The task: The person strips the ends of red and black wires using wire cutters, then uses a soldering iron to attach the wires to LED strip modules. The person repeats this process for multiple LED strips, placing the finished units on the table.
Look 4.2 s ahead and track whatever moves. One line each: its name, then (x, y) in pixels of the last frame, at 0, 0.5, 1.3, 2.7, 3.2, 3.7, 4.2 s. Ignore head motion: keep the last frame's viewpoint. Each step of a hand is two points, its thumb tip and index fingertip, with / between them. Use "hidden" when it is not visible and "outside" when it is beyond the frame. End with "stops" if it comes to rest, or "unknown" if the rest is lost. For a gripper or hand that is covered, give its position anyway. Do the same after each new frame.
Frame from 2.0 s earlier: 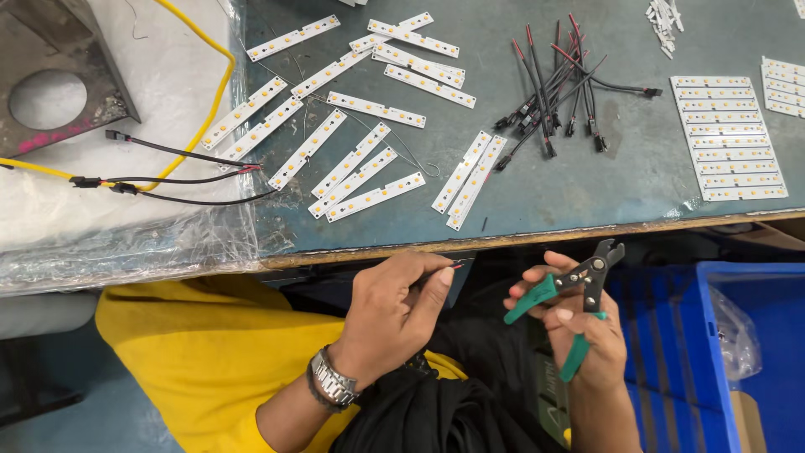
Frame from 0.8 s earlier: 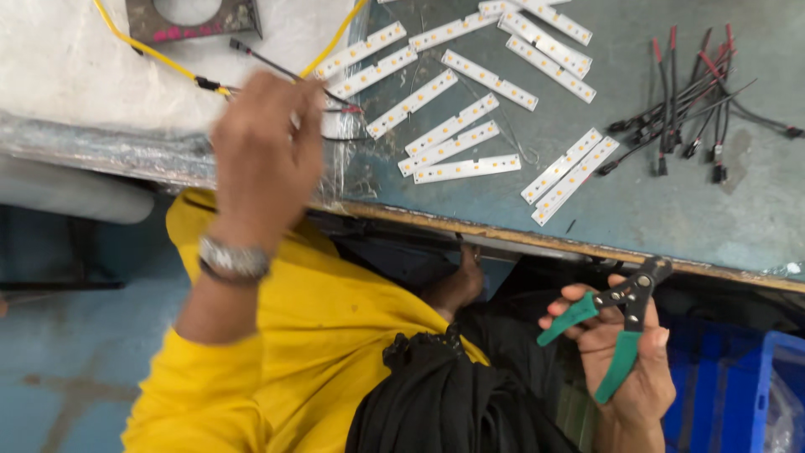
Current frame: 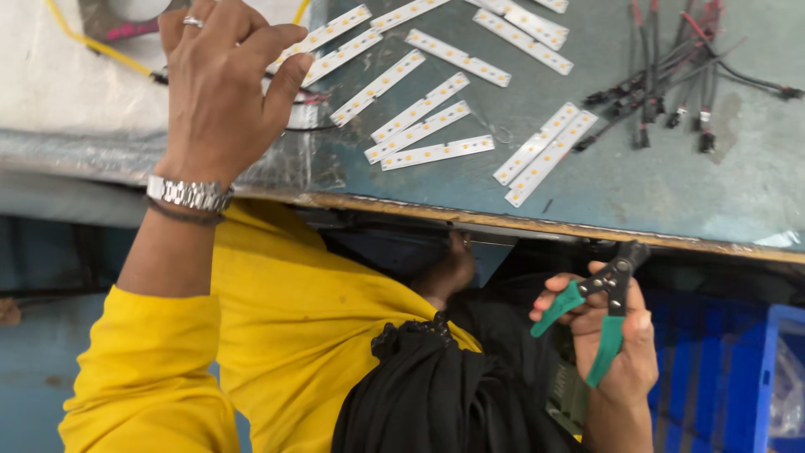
green-handled wire cutters: (606, 284) (596, 352) (621, 341) (498, 328) (490, 318) (472, 329) (470, 333)
black connector cable with red and black leads: (262, 78) (220, 107) stops
left hand: (297, 63)/(298, 43) (687, 85)/(634, 95) unknown
right hand: (647, 315)/(595, 264) (596, 380)/(572, 331) (616, 363)/(597, 322) (482, 374)/(476, 298) (474, 369)/(467, 297) (459, 372)/(460, 299) (457, 375)/(452, 306)

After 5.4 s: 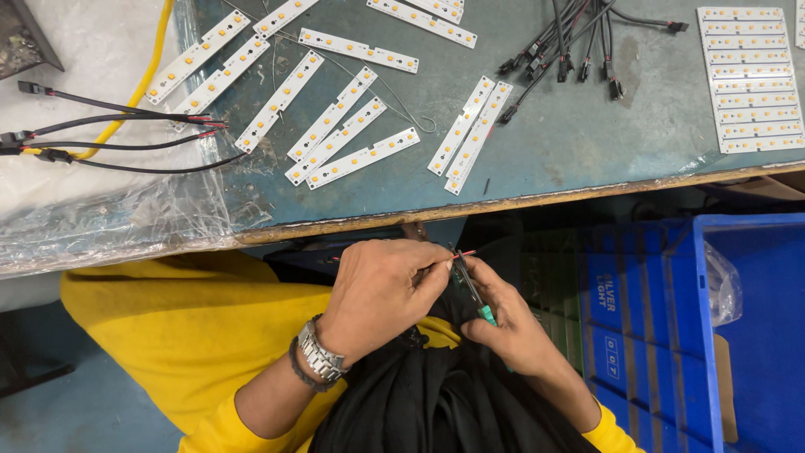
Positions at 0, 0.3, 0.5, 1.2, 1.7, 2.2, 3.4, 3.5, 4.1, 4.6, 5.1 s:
green-handled wire cutters: (469, 286) (467, 293) (468, 301) (485, 336) (528, 333) (542, 314) (540, 293) (555, 302) (510, 329) (480, 292) (477, 298)
black connector cable with red and black leads: (413, 269) (409, 276) (409, 287) (433, 334) (490, 333) (507, 297) (458, 268) (445, 281) (416, 279) (413, 288) (413, 296)
left hand: (445, 265)/(447, 258) (442, 275)/(445, 267) (442, 287)/(446, 279) (469, 337)/(471, 332) (518, 336)/(520, 324) (547, 312)/(546, 299) (491, 272)/(515, 250) (480, 282)/(502, 259) (454, 273)/(464, 263) (453, 276)/(459, 263) (454, 282)/(462, 265)
right hand: (470, 333)/(447, 259) (464, 339)/(445, 268) (465, 350)/(446, 275) (481, 384)/(461, 313) (521, 380)/(499, 307) (533, 358)/(519, 298) (535, 347)/(515, 269) (530, 354)/(524, 278) (490, 360)/(479, 304) (478, 347)/(461, 274) (470, 343)/(457, 272)

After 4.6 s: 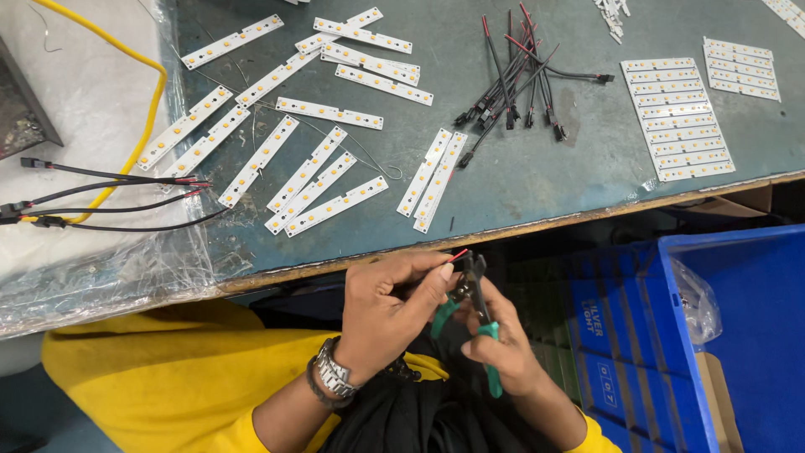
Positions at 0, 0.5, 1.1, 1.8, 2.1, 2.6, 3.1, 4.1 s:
green-handled wire cutters: (472, 294) (469, 301) (466, 305) (467, 303) (469, 300) (476, 304) (730, 277) (471, 308)
black connector cable with red and black leads: (405, 288) (406, 295) (409, 288) (414, 291) (417, 290) (424, 292) (326, 288) (396, 288)
left hand: (442, 273)/(447, 261) (444, 278)/(450, 262) (452, 273)/(454, 268) (454, 275)/(456, 268) (457, 273)/(459, 267) (464, 276)/(466, 267) (415, 260)/(418, 254) (444, 285)/(444, 264)
right hand: (474, 348)/(452, 280) (466, 346)/(448, 278) (465, 335)/(449, 287) (467, 333)/(451, 288) (469, 330)/(454, 289) (474, 332)/(463, 303) (689, 285)/(682, 246) (475, 354)/(439, 300)

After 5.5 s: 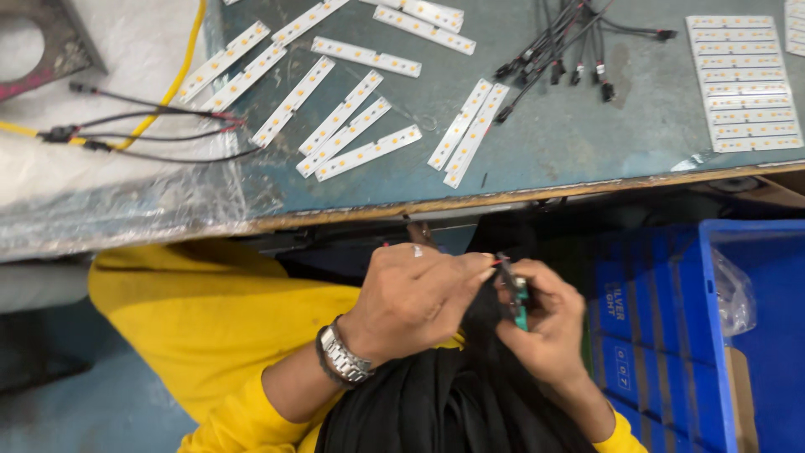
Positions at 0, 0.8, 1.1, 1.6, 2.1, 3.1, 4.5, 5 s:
green-handled wire cutters: (512, 294) (586, 211) (538, 192) (534, 200) (537, 200) (620, 209) (614, 266) (493, 316)
black connector cable with red and black leads: (434, 271) (357, 362) (339, 410) hidden hidden (240, 151) (254, 142) (254, 142)
left hand: (480, 274)/(482, 261) (383, 356)/(393, 340) (358, 444)/(387, 436) outside outside (283, 145)/(282, 137) unknown
right hand: (504, 320)/(502, 282) (555, 263)/(561, 184) (515, 245)/(514, 161) (515, 246)/(507, 176) (514, 244)/(519, 176) (631, 231)/(597, 204) (606, 297)/(599, 247) (519, 324)/(487, 290)

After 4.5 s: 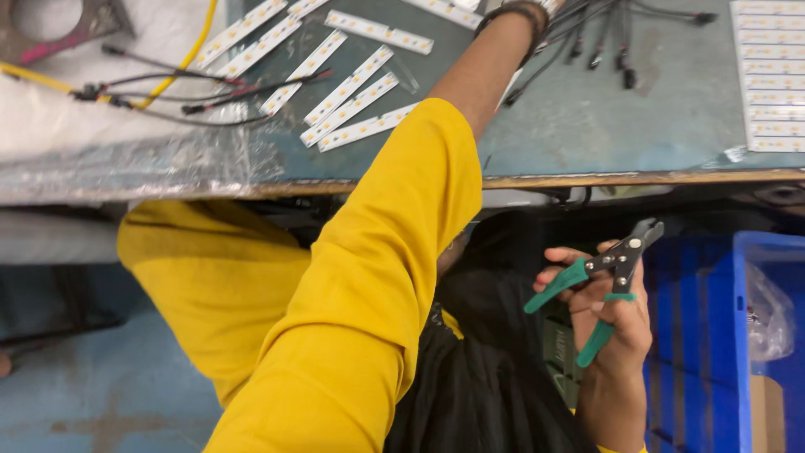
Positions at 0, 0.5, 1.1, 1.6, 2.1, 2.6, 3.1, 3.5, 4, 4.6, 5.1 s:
green-handled wire cutters: (614, 267) (476, 312) (466, 309) (446, 298) (447, 296) (443, 297) (443, 297) (441, 296) stops
black connector cable with red and black leads: hidden (592, 172) (376, 262) (382, 266) (381, 267) (376, 264) (371, 259) stops
right hand: (601, 301)/(600, 244) (501, 322)/(475, 284) (453, 353)/(451, 282) (432, 350)/(432, 275) (436, 344)/(433, 272) (432, 344)/(434, 273) (431, 345)/(434, 273) (430, 344)/(433, 273) stops

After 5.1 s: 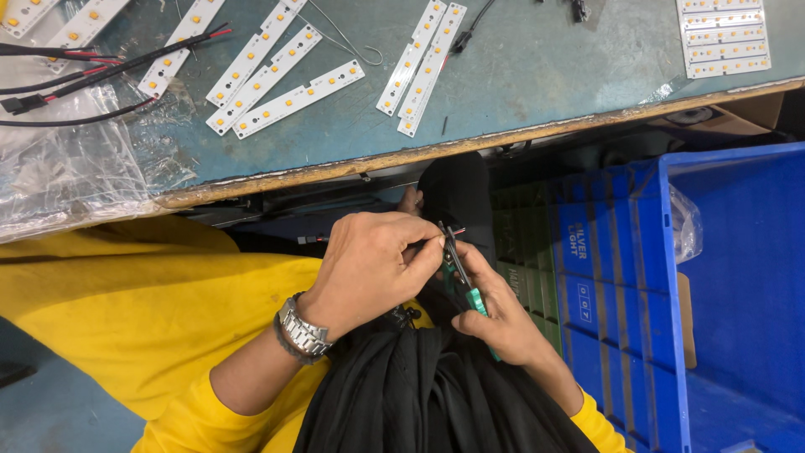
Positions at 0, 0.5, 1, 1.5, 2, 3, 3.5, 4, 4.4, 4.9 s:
green-handled wire cutters: (459, 267) (462, 265) (460, 265) (459, 263) (458, 257) (474, 186) (470, 162) (470, 174) (468, 164) (460, 169)
black connector cable with red and black leads: (392, 243) (395, 241) (395, 241) (395, 239) (387, 229) (417, 144) (410, 113) (409, 120) (404, 109) (398, 114)
left hand: (438, 243)/(435, 239) (440, 237)/(442, 236) (439, 239)/(440, 237) (438, 238)/(439, 235) (421, 216)/(433, 224) (460, 146)/(462, 147) (455, 118)/(452, 125) (453, 128)/(453, 137) (448, 120)/(443, 120) (440, 128)/(439, 129)
right hand: (460, 324)/(441, 244) (463, 322)/(443, 241) (461, 321)/(439, 243) (461, 319)/(438, 246) (460, 311)/(435, 247) (470, 245)/(450, 173) (465, 220)/(446, 154) (472, 232)/(443, 159) (462, 217)/(440, 154) (458, 224)/(432, 162)

